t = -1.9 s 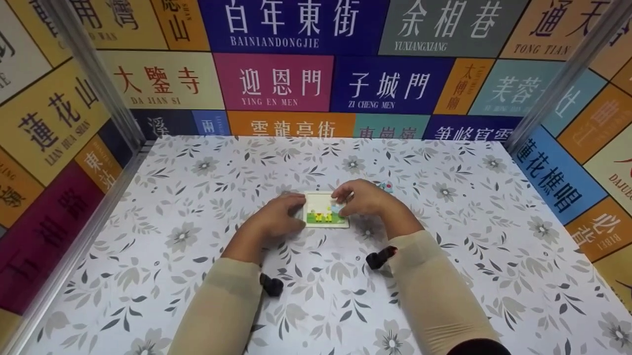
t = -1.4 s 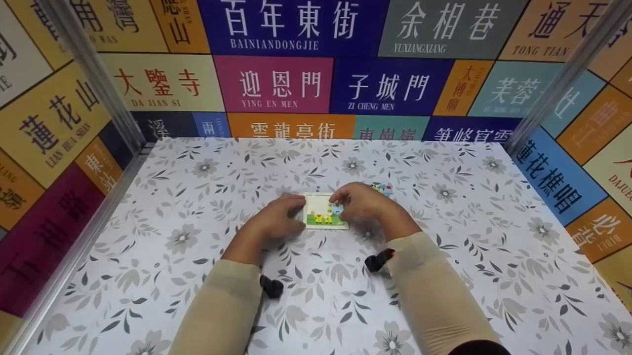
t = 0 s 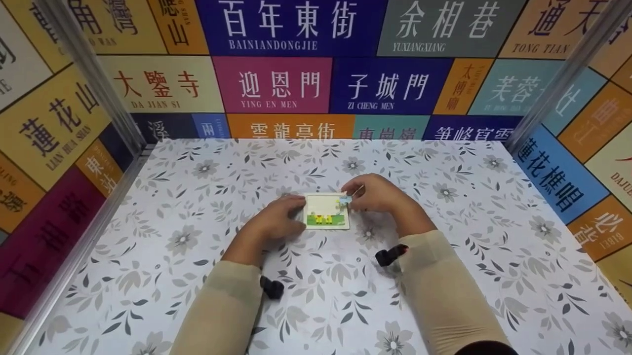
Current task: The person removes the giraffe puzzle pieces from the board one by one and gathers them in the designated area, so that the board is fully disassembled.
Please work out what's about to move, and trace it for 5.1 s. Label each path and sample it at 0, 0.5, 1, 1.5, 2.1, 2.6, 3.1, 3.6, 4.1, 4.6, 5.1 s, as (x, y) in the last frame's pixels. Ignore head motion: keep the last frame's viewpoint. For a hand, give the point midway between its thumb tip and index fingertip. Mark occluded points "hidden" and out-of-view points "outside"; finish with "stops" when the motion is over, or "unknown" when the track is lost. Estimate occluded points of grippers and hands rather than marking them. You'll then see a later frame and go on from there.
light blue puzzle piece: (345, 200) (378, 196) (388, 197) (388, 200) hidden hidden (390, 200) stops
right hand: (353, 194) (384, 191) (397, 192) (397, 195) (377, 190) (335, 196) (319, 201) (322, 213) stops

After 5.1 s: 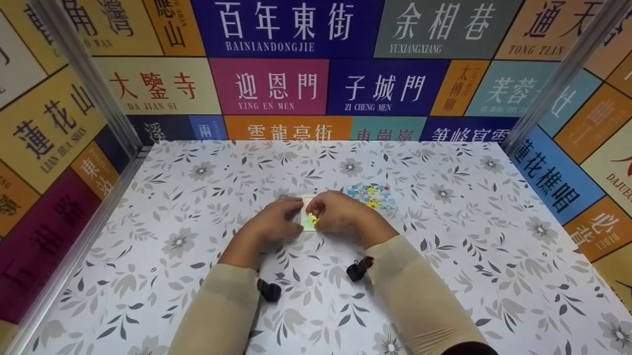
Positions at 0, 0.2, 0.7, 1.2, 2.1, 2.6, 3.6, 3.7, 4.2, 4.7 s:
green corner puzzle piece with yellow tab: (310, 220) (310, 219) (311, 220) (314, 218) (356, 212) (357, 217) hidden hidden hidden hidden
right hand: (321, 216) (322, 216) (321, 215) (324, 211) (364, 208) (364, 214) (350, 207) (347, 205) (326, 207) (328, 217)

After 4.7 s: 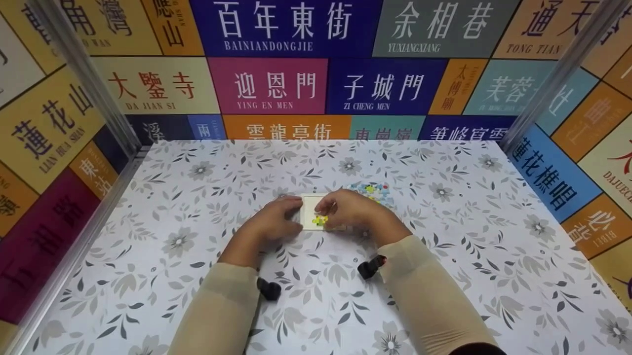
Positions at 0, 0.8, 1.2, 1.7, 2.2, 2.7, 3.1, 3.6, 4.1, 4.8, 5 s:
yellow and green giraffe legs puzzle piece: (320, 221) (321, 220) (320, 221) (323, 215) (354, 208) (373, 211) (371, 216) stops
right hand: (327, 216) (329, 219) (329, 219) (331, 212) (361, 204) (379, 209) (380, 213) (380, 213) (374, 204) (343, 200) (342, 204)

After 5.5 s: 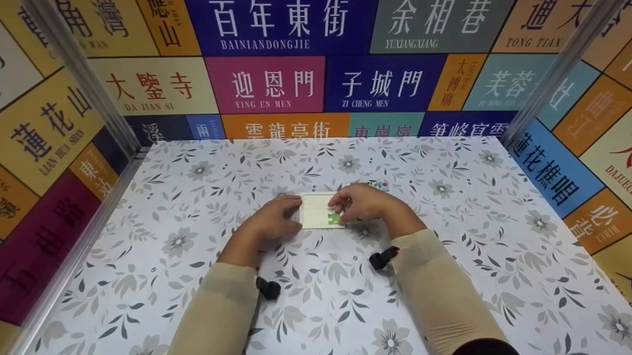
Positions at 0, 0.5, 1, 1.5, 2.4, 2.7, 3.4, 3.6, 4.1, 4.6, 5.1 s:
green corner puzzle piece: (334, 218) (334, 218) (334, 218) (334, 218) (333, 217) (337, 207) (384, 203) (386, 206) (390, 212) stops
right hand: (342, 211) (342, 214) (341, 215) (342, 215) (340, 213) (344, 203) (392, 197) (395, 201) (398, 207) (397, 209) (388, 197)

